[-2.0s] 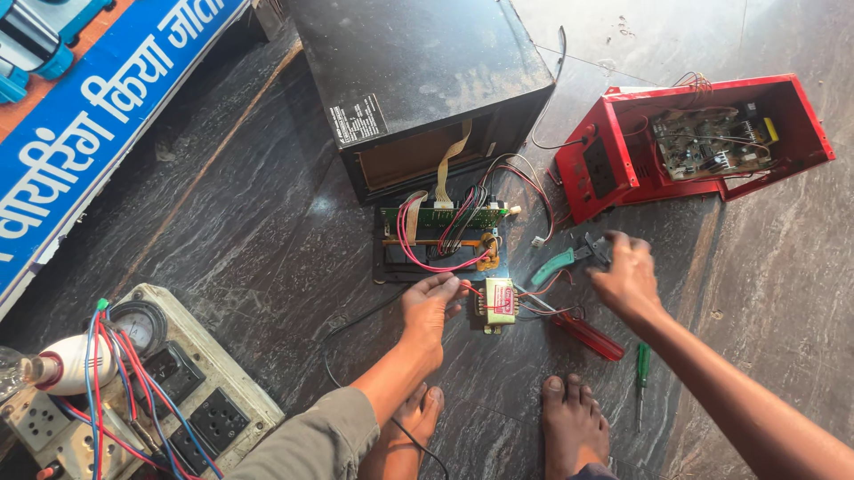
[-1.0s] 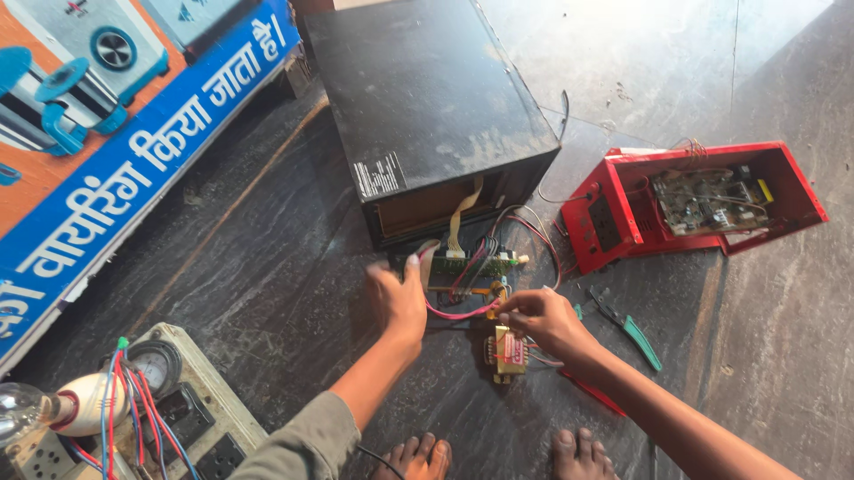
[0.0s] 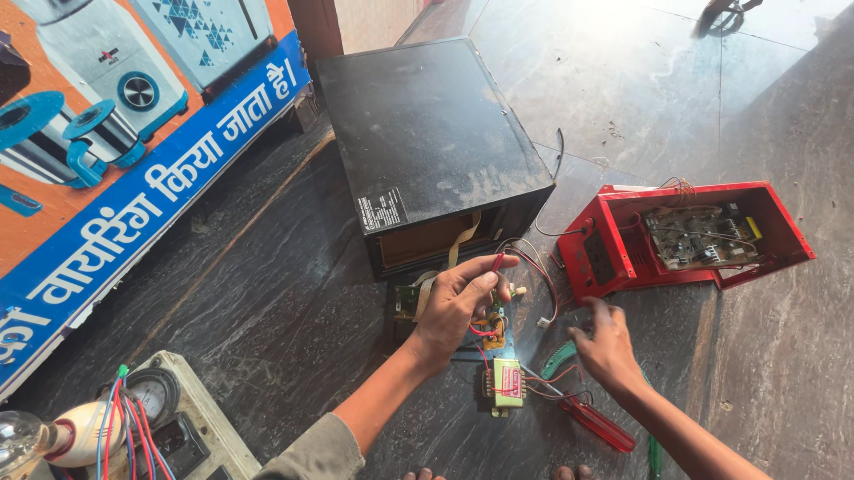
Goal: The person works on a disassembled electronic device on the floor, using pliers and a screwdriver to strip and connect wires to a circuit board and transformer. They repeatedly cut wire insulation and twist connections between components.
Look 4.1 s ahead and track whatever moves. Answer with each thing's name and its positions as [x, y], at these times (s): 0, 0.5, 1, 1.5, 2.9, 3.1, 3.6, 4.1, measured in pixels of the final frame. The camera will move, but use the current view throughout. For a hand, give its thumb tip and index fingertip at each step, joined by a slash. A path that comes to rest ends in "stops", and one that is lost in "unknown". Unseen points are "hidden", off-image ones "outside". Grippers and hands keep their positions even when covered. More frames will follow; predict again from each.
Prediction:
teal-handled wire stripper pliers: [574, 343] [607, 341] [572, 258] hidden [540, 292] [546, 291] [556, 290] [559, 292]
pair of pink-red wires: [488, 283] [491, 274] [467, 280] [477, 285] [486, 291] [488, 288] [496, 294] [497, 293]
left hand: [492, 276]/[517, 262] [495, 268]/[517, 258] [465, 258]/[484, 256] [479, 265]/[494, 267] [493, 245]/[504, 238] [492, 239]/[501, 239] [517, 249]/[520, 247] [520, 253]/[525, 244]
right hand: [567, 327]/[581, 298] [593, 359]/[608, 359] [555, 293]/[575, 287] [549, 349]/[533, 305] [535, 309]/[513, 296] [541, 307]/[517, 293] [548, 307]/[524, 295] [553, 313]/[524, 292]

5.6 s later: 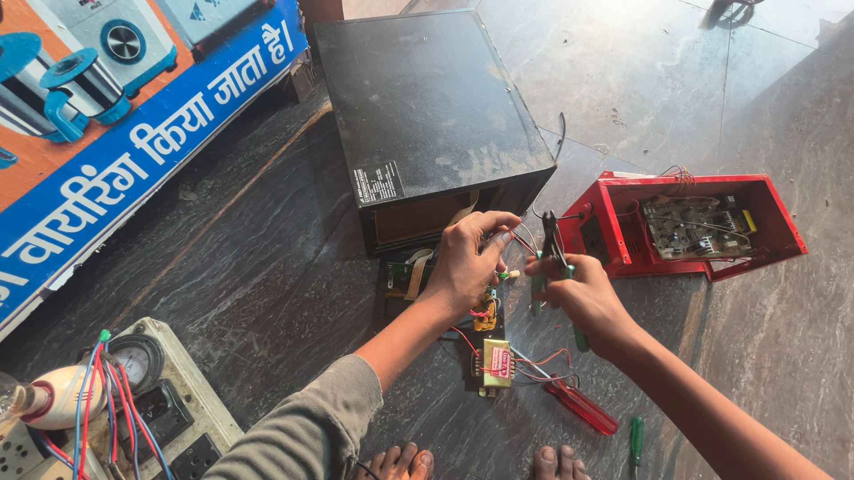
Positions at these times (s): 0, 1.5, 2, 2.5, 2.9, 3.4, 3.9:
teal-handled wire stripper pliers: [552, 256] [549, 270] [552, 268] [548, 267] [567, 296] [595, 368] [595, 368]
pair of pink-red wires: [487, 273] [499, 275] [500, 276] [499, 277] [494, 277] [475, 301] [465, 317]
left hand: [512, 233]/[519, 226] [524, 250]/[533, 239] [526, 250]/[535, 237] [522, 250]/[530, 236] [520, 249]/[528, 235] [482, 249]/[499, 239] [453, 278]/[472, 270]
right hand: [548, 295]/[529, 278] [542, 310]/[523, 288] [546, 310]/[527, 290] [547, 307]/[524, 287] [569, 323]/[569, 325] [519, 337]/[517, 327] [489, 340]/[494, 353]

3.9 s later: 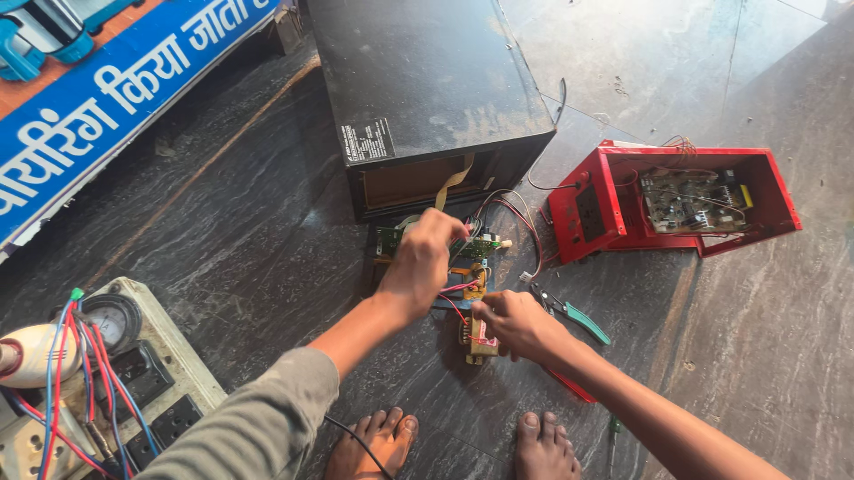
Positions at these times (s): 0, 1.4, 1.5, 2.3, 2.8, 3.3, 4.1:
small yellow transformer with leads: [484, 335] [488, 369] [490, 365] [490, 338] [494, 349] [489, 344] [485, 345]
pair of pink-red wires: [451, 283] [469, 320] [471, 314] [481, 288] [489, 302] [489, 316] [487, 312]
left hand: [440, 243]/[460, 235] [481, 348]/[481, 343] [482, 347]/[481, 341] [489, 311]/[485, 305] [492, 320]/[486, 315] [493, 327]/[491, 320] [497, 317]/[495, 318]
right hand: [475, 306]/[479, 320] [498, 356]/[497, 342] [500, 354]/[496, 342] [492, 303]/[490, 292] [505, 316]/[498, 304] [508, 310]/[508, 308] [517, 326]/[511, 309]

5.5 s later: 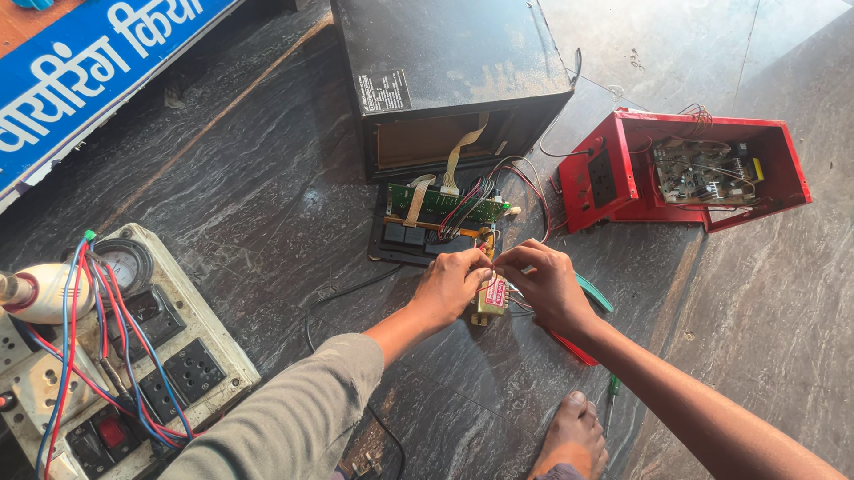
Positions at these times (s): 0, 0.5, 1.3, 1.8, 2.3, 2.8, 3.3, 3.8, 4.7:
teal-handled wire stripper pliers: [588, 287] [588, 287] [588, 287] [588, 287] [588, 287] [588, 287] [588, 287] [588, 287] [568, 262]
small yellow transformer with leads: [492, 293] [492, 292] [488, 292] [477, 323] [487, 323] [486, 325] [487, 321] stops
pair of pink-red wires: [488, 260] [445, 279] [405, 252] stops
left hand: [492, 270]/[489, 268] [435, 225]/[436, 233] [425, 366]/[438, 360] [422, 324]/[426, 297] [494, 297]/[491, 295] [507, 283]/[503, 279] [509, 264]/[510, 262] [518, 242]/[515, 241] [513, 229]/[511, 236]
right hand: [498, 270]/[496, 264] [530, 257]/[522, 258] [481, 330]/[491, 260] [504, 343]/[459, 302] [523, 279]/[512, 286] [523, 258]/[514, 255] [546, 240]/[529, 237] [540, 237]/[532, 234] [556, 241]/[556, 227]

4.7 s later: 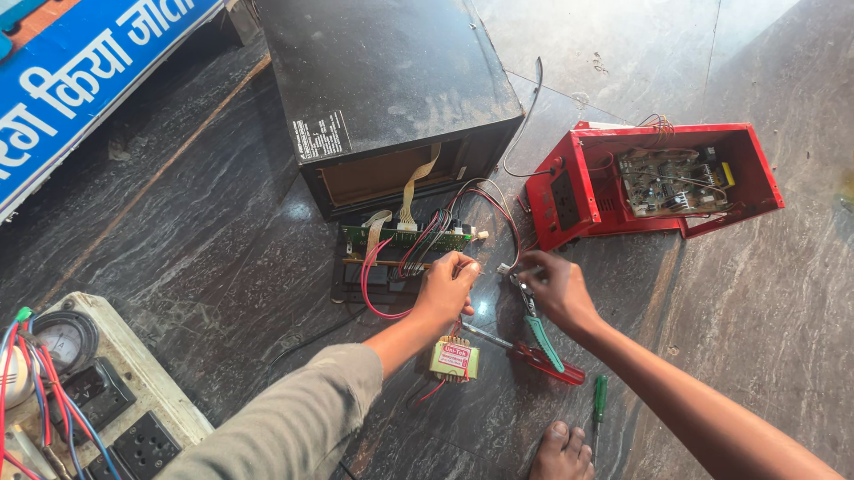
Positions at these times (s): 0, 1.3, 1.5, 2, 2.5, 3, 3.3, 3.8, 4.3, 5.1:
teal-handled wire stripper pliers: [531, 307] [542, 320] [524, 332] [550, 323] stops
small yellow transformer with leads: [455, 359] [445, 366] [443, 367] [444, 359] [451, 351] [469, 355] [461, 358] [456, 360] [455, 371] [468, 373]
bunch of thin red, black and white wires: [498, 201] [487, 278] [493, 264] [463, 223] [477, 221] [500, 217] stops
left hand: [477, 267]/[476, 273] [463, 238]/[467, 241] [465, 249]/[446, 231] [458, 187]/[467, 203] [472, 192]/[437, 157] [471, 324]/[456, 280] [470, 305]/[466, 305] [496, 288]/[485, 261] [449, 296]/[448, 282] [490, 324]/[487, 311]
right hand: [524, 274]/[524, 256] [525, 372]/[511, 350] [520, 326]/[516, 311] [492, 227]/[488, 228] [502, 231]/[504, 238] [529, 241]/[520, 232] [537, 236]/[536, 241] [517, 268]/[547, 226] [473, 288]/[474, 269] [508, 307]/[511, 297]

